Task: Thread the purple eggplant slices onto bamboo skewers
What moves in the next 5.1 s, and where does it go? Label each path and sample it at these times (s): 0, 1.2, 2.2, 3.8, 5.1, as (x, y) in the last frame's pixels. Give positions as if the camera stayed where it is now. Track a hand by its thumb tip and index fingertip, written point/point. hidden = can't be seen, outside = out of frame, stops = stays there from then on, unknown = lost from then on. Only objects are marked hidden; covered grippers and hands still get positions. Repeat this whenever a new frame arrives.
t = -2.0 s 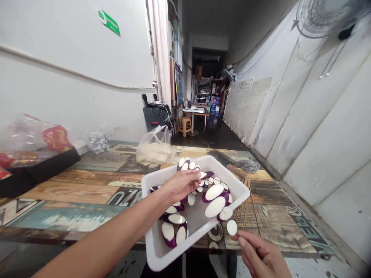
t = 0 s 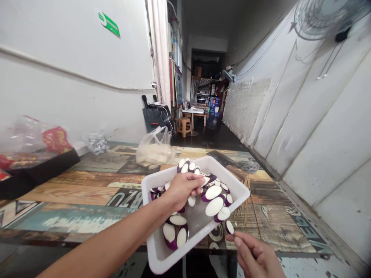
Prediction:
bamboo skewer loaded with eggplant slices: (218, 204) (200, 163) (196, 170) hidden hidden
purple eggplant slice: hidden hidden hidden (190, 195) (192, 181)
left hand: (209, 181)/(206, 182) (184, 184)/(185, 181) (176, 240)/(184, 244) (200, 183)/(201, 188) (195, 180)/(196, 180)

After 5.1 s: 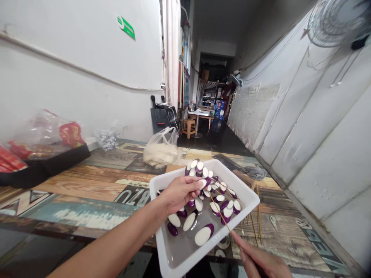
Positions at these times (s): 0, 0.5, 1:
left hand: (205, 184)/(205, 183) (208, 186)/(207, 186) (210, 189)/(209, 189)

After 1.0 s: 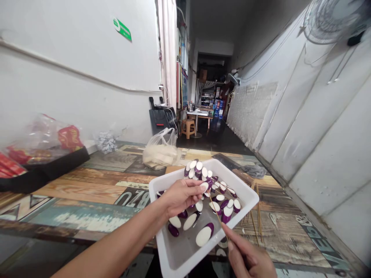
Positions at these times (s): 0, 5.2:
bamboo skewer: (219, 215) (224, 221)
purple eggplant slice: (205, 187) (227, 230)
left hand: (209, 189)/(208, 189) (212, 191)/(213, 198)
right hand: (227, 243)/(220, 225) (239, 245)/(224, 238)

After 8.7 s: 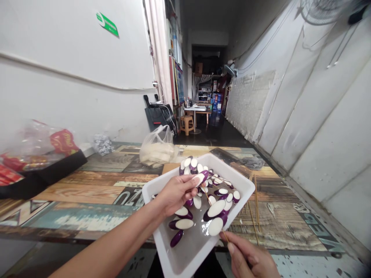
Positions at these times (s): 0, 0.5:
purple eggplant slice: (199, 179) (207, 184)
left hand: (202, 179)/(204, 183) (210, 185)/(211, 192)

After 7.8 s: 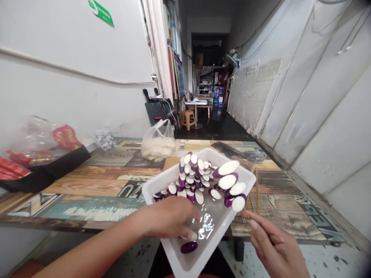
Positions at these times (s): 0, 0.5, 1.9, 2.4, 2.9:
bamboo skewer: hidden hidden (255, 187) (280, 219) (218, 214)
purple eggplant slice: hidden hidden hidden (205, 191) (201, 178)
left hand: (191, 236)/(200, 228) (201, 219)/(204, 227) (194, 224)/(202, 219) (208, 187)/(207, 187) (199, 176)/(201, 177)
right hand: (250, 222)/(241, 213) (248, 221)/(240, 215) (256, 199)/(258, 205) (272, 207)/(274, 211) (231, 237)/(221, 224)

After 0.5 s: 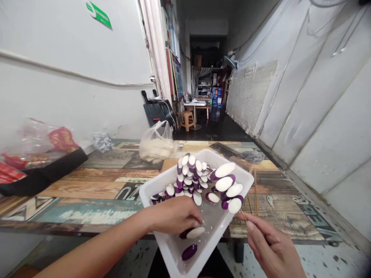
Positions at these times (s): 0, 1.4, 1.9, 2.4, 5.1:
bamboo skewer: hidden (253, 188) (277, 219) (215, 216) (215, 208)
purple eggplant slice: hidden hidden (203, 193) (198, 179) (201, 179)
left hand: (199, 221)/(202, 230) (192, 226)/(200, 221) (206, 188)/(204, 188) (197, 177)/(198, 178) (201, 177)/(203, 179)
right hand: (245, 222)/(237, 216) (254, 200)/(257, 206) (270, 208)/(271, 212) (228, 239)/(219, 226) (225, 237)/(218, 221)

